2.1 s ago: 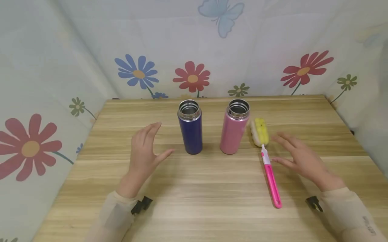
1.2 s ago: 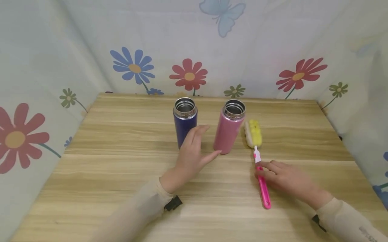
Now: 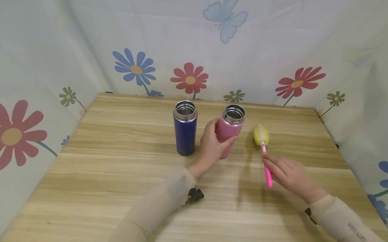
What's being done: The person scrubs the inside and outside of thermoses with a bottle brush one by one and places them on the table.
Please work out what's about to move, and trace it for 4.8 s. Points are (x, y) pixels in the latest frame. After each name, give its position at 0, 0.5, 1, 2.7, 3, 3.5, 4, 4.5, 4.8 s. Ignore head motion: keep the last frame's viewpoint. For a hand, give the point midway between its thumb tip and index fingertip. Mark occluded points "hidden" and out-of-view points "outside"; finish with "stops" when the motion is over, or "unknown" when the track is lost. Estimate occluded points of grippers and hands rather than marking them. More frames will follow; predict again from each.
pink thermos: (229, 132) (229, 134) (223, 147) (214, 165) stops
bottle brush with pink handle and yellow sponge: (265, 155) (279, 137) (290, 131) hidden (268, 92) (246, 104) (226, 133) (224, 138) (231, 127)
left hand: (224, 127) (223, 128) (219, 141) (210, 157) stops
right hand: (260, 164) (278, 137) (294, 124) unknown

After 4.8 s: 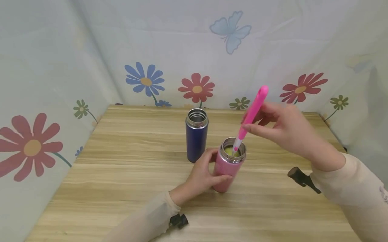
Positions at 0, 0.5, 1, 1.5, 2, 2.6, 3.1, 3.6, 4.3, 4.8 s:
bottle brush with pink handle and yellow sponge: (244, 130) (250, 121) (247, 130) (241, 142) (238, 145) (245, 136) (251, 124) (253, 117) (254, 119) (249, 123)
right hand: (240, 126) (245, 118) (242, 126) (237, 138) (233, 142) (241, 131) (247, 120) (250, 112) (251, 115) (244, 119)

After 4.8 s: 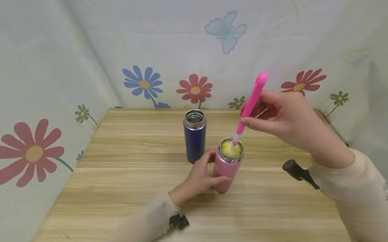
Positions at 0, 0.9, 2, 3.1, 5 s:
bottle brush with pink handle and yellow sponge: (243, 123) (232, 143) (244, 123) (254, 106) hidden
right hand: (238, 119) (225, 139) (237, 119) (249, 101) unknown

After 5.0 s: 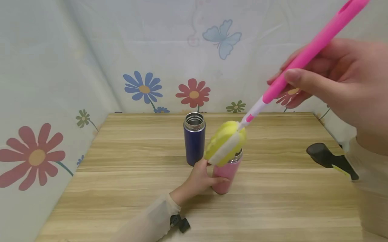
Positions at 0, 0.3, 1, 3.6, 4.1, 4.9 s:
bottle brush with pink handle and yellow sponge: hidden (248, 98) (258, 89) hidden hidden (281, 84)

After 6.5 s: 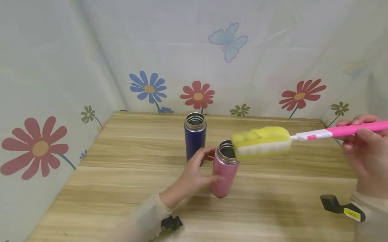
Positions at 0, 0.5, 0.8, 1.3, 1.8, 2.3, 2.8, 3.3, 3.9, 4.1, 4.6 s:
bottle brush with pink handle and yellow sponge: (324, 134) (301, 162) (283, 167) (274, 166) (264, 174) (260, 177) (261, 177) (266, 171) (275, 161) stops
left hand: (216, 162) (219, 146) (226, 146) (226, 148) (226, 147) (226, 147) (225, 145) (226, 144) (227, 144) (228, 145) (229, 148)
right hand: (344, 127) (319, 149) (301, 153) (290, 154) (279, 160) (272, 164) (273, 164) (283, 158) (294, 149) stops

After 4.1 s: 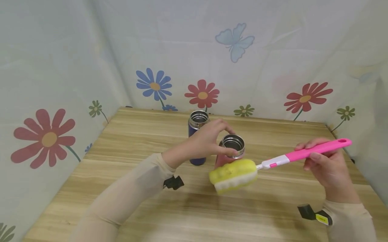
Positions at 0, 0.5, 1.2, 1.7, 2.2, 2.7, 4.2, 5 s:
bottle brush with pink handle and yellow sponge: (280, 161) (279, 161) (264, 170) (261, 175) (262, 176) (263, 175) (275, 166) (275, 162)
right hand: (300, 148) (300, 150) (279, 159) (274, 162) (273, 163) (276, 162) (294, 154) (296, 150)

